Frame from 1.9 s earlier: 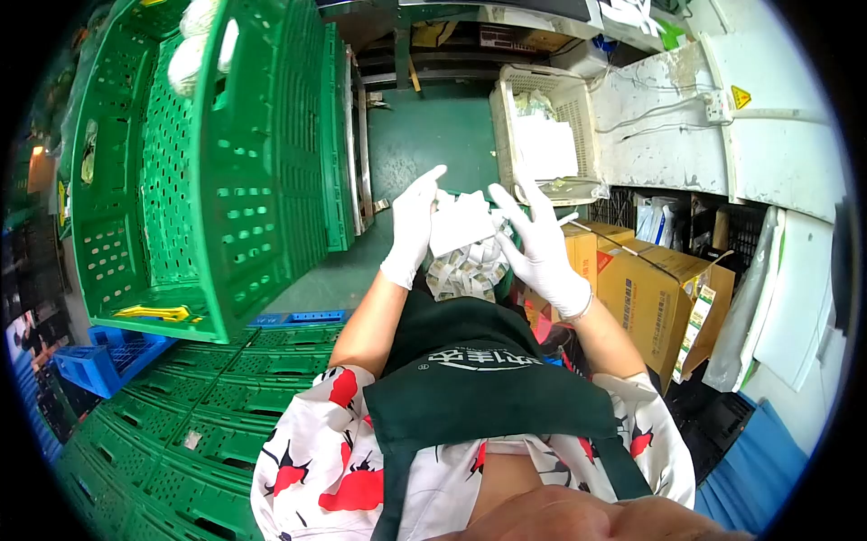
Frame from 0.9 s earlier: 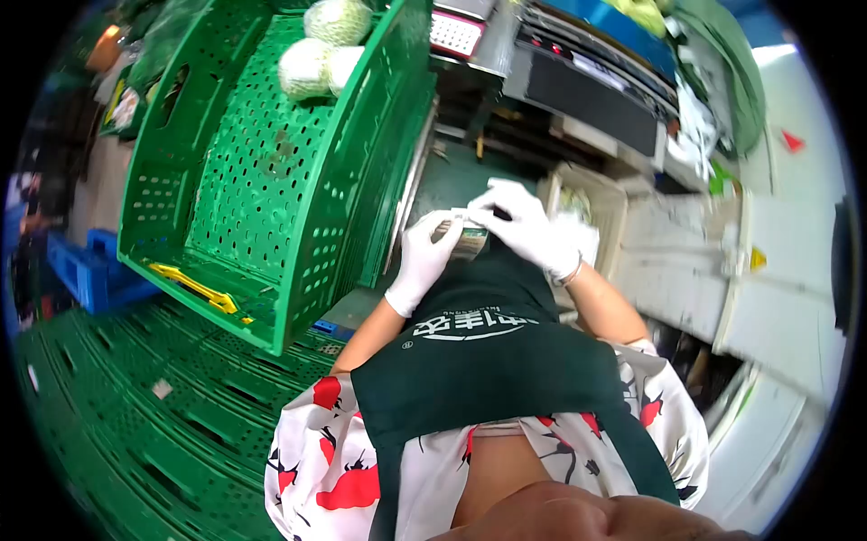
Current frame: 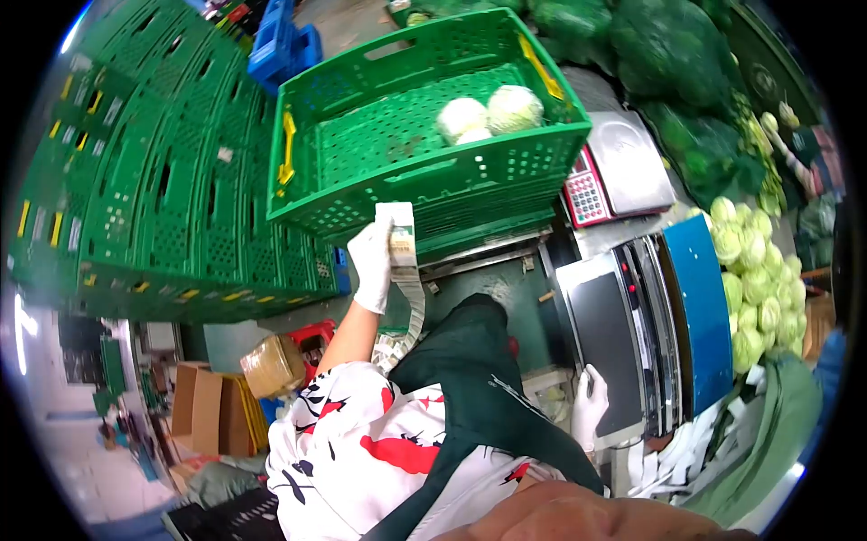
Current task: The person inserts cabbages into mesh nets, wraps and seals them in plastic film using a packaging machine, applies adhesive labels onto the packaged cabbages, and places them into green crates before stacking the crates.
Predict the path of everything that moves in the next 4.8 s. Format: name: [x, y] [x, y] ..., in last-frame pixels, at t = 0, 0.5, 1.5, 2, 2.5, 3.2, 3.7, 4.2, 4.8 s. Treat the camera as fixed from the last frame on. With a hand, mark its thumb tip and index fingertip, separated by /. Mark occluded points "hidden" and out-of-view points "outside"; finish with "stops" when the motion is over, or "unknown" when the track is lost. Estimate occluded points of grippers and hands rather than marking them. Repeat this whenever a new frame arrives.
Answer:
strip of adhesive labels: [402, 246] [343, 217] [370, 200] stops
pale green cabbage: hidden hidden hidden hidden [761, 235] [736, 236] [657, 168] [648, 162] [648, 162]
white foam mesh net: hidden hidden hidden hidden hidden hidden [744, 349] [701, 269] [657, 194]
left hand: [387, 219]/[396, 231] [326, 190]/[343, 197] [454, 144]/[436, 111] [456, 121]/[448, 89] [698, 159]/[714, 131] [738, 235]/[730, 217] [660, 165]/[633, 132] [686, 225]/[687, 226] [633, 169]/[646, 172]
right hand: [585, 376]/[591, 366] [551, 285]/[553, 271] [518, 122]/[519, 102] [558, 121]/[563, 100] [651, 323]/[655, 314] [730, 406]/[729, 407] [791, 359]/[794, 352] [703, 234]/[699, 231] [687, 198]/[678, 197]

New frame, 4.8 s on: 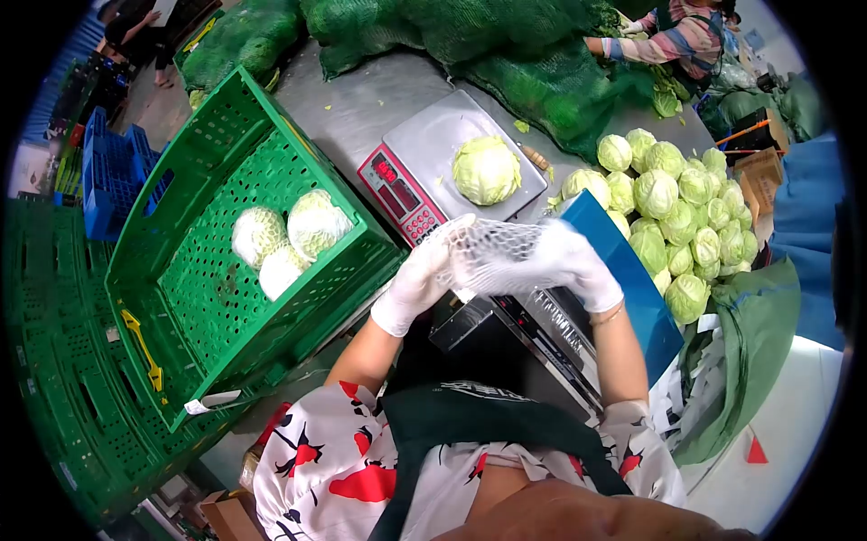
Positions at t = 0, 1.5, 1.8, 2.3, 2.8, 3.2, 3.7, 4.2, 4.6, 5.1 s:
pale green cabbage: [486, 170] [630, 317] [640, 324] [636, 334] [636, 334] [636, 334] [636, 334] [642, 328] [631, 343] [538, 410]
white foam mesh net: [501, 257] [636, 303] [644, 321] [638, 333] [638, 333] [638, 333] [638, 333] [642, 328] [631, 343] [538, 410]
left hand: [452, 244]/[477, 226] [638, 241]/[647, 228] [640, 323]/[640, 289] [556, 310]/[556, 260] [539, 307]/[540, 263] [537, 300]/[546, 265] [558, 318]/[570, 312] [600, 339]/[661, 281] [636, 352]/[637, 338] [546, 421]/[555, 414]
right hand: [552, 236]/[539, 231] [638, 324]/[660, 311] [653, 335]/[652, 325] [620, 395]/[634, 404] [615, 380]/[633, 386] [618, 379]/[633, 382] [622, 384]/[625, 369] [630, 369]/[680, 324] [657, 355]/[638, 337] [576, 401]/[547, 391]

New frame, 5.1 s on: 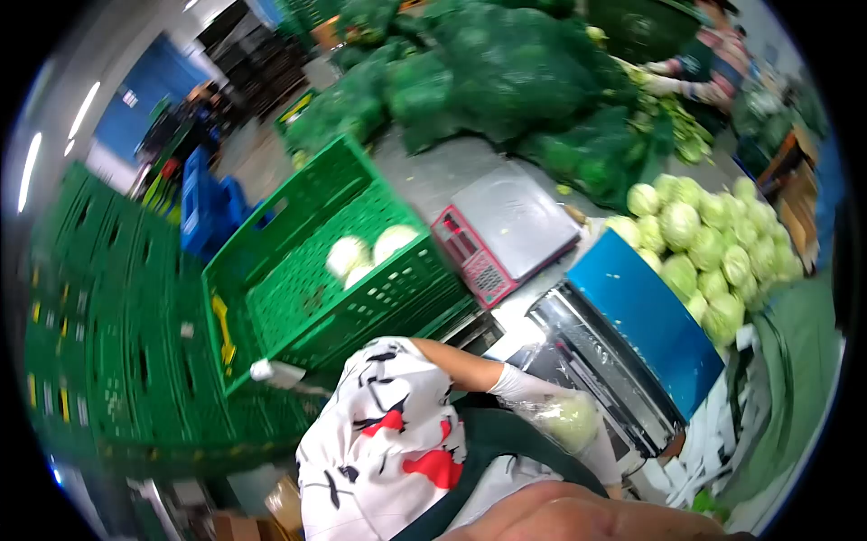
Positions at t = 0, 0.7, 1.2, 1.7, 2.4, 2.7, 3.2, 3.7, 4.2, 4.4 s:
pale green cabbage: [569, 421] [545, 416] [542, 410] [402, 428] [327, 301] [306, 263] stops
white foam mesh net: [569, 421] [545, 416] [542, 410] [402, 428] [327, 301] [306, 263] stops
left hand: [572, 423]/[585, 421] [517, 413]/[517, 413] [471, 393]/[469, 359] [302, 444]/[318, 420] [344, 459]/[347, 442] [347, 437]/[354, 421] [413, 414]/[422, 395] [539, 383]/[547, 366] [630, 330]/[629, 314] [649, 226]/[642, 208]
right hand: [603, 406]/[577, 399] [623, 404]/[607, 391] [494, 409]/[483, 395] [357, 443]/[361, 425] [277, 326]/[294, 303] [307, 351]/[312, 328] [478, 422]/[489, 410] [617, 401]/[628, 385] [720, 412]/[718, 401] [729, 418]/[726, 407]

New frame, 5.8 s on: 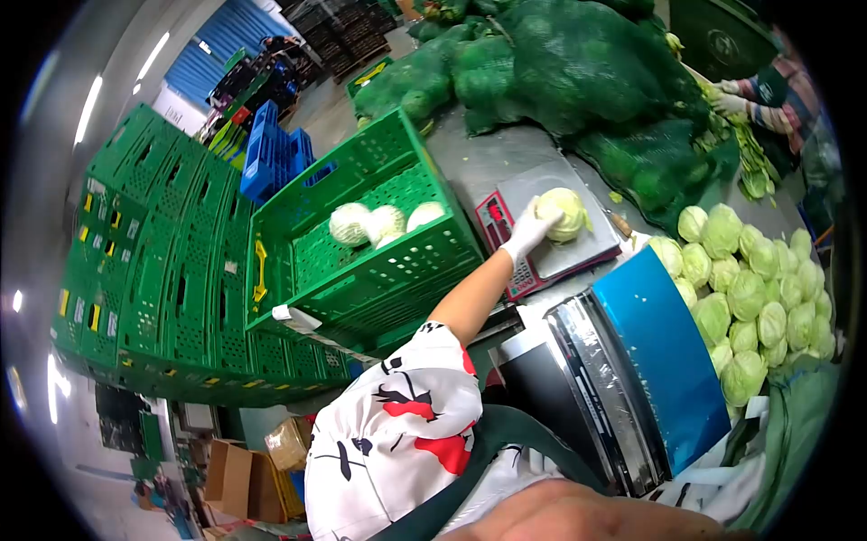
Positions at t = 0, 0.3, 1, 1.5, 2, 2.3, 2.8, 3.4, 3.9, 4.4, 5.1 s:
pale green cabbage: [559, 214] [556, 215] [556, 215] [556, 215] [554, 233] [572, 290] [678, 361] [683, 385] [683, 385] [654, 384] [545, 426]
white foam mesh net: hidden [664, 468] [433, 334] [556, 248] [550, 216] [563, 271] [682, 354] [683, 383] [683, 383] [656, 384] [545, 426]
left hand: [560, 213]/[533, 196] [591, 351]/[610, 295] [510, 349]/[527, 353] [530, 259]/[536, 243] [532, 202]/[558, 210] [577, 256]/[601, 264] [677, 287]/[682, 267] [582, 343]/[593, 300] [613, 367]/[658, 317] [652, 380]/[664, 356] [510, 402]/[526, 399]
right hand: [751, 470]/[765, 457] [650, 404]/[667, 392] [563, 373]/[553, 357] [617, 245]/[621, 259] [595, 210]/[589, 218] [609, 268]/[597, 268] [688, 373]/[698, 369] [638, 460]/[653, 478] [656, 527]/[657, 520] [655, 403]/[668, 386] [559, 483]/[548, 483]

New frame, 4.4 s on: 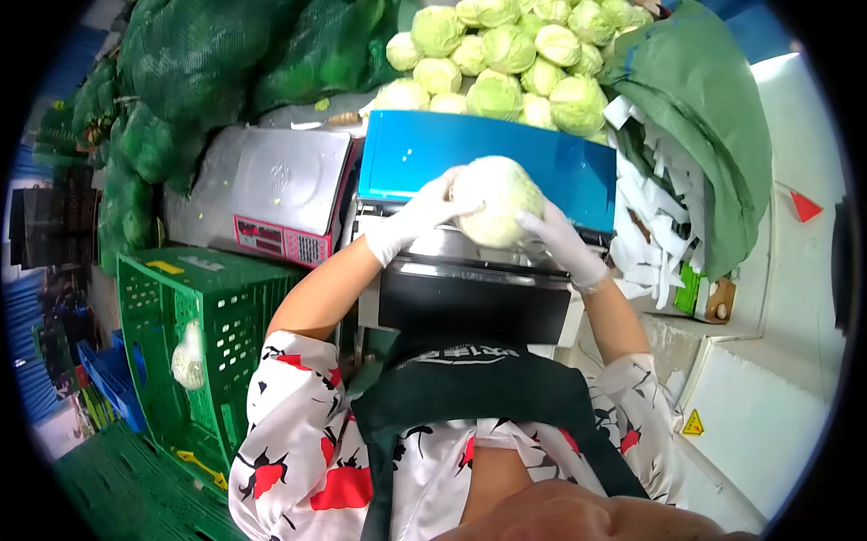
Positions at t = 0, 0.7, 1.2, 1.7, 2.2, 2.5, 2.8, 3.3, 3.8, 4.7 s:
pale green cabbage: [496, 202] [464, 322] [476, 355] [495, 373] [193, 323] [169, 299] stops
white foam mesh net: [496, 202] [464, 322] [476, 355] [494, 374] [192, 324] [169, 299] stops
small pale green cabbage: hidden hidden hidden hidden [435, 31] [435, 31] [435, 31] [446, 22] [343, 87] [275, 194]
left hand: [485, 205]/[478, 172] [414, 344]/[421, 328] [450, 362]/[448, 363] [485, 332]/[493, 306] [148, 384]/[156, 336] [131, 370]/[135, 347] [310, 152]/[291, 123] [460, 43]/[414, 13] [350, 83]/[330, 74] [314, 210]/[241, 214]
right hand: [513, 218]/[512, 187] [532, 341]/[526, 349] [486, 359]/[483, 354] [458, 346]/[445, 331] [485, 309]/[476, 298] [484, 304]/[476, 297] [515, 267]/[506, 259] [608, 212]/[603, 202] [621, 125]/[607, 91] [738, 134]/[738, 105]

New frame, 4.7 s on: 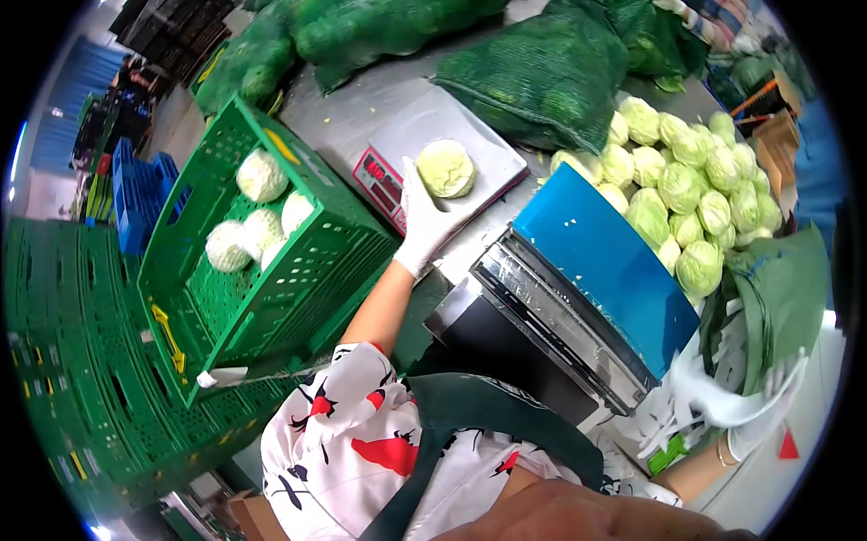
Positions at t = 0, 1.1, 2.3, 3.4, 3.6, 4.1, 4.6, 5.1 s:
small pale green cabbage: [446, 168] [454, 165] [436, 162] [451, 170] [456, 165] [459, 164] [631, 273] [639, 301]
white foam mesh net: [718, 399] [674, 252] [534, 111] [607, 283] [679, 283] [702, 239] [676, 318] [643, 389]
small pale green cabbage: hidden hidden hidden [704, 151] [704, 151] [727, 165] [655, 304] [664, 342]
green mesh sack of cabbages: [535, 81] [535, 81] [522, 55] [540, 59] stops
left hand: [473, 209]/[402, 160] [473, 196]/[415, 146] [465, 199]/[406, 157] [471, 200]/[429, 149] [471, 187]/[424, 136] [467, 184]/[433, 140] [611, 304]/[629, 242] [641, 403]/[646, 387]
right hand: [789, 377]/[801, 357] [634, 168]/[654, 139] [490, 61]/[489, 34] [690, 249]/[679, 229] [730, 214]/[727, 214] [714, 163]/[741, 159] [627, 326]/[676, 288] [690, 354]/[695, 345]

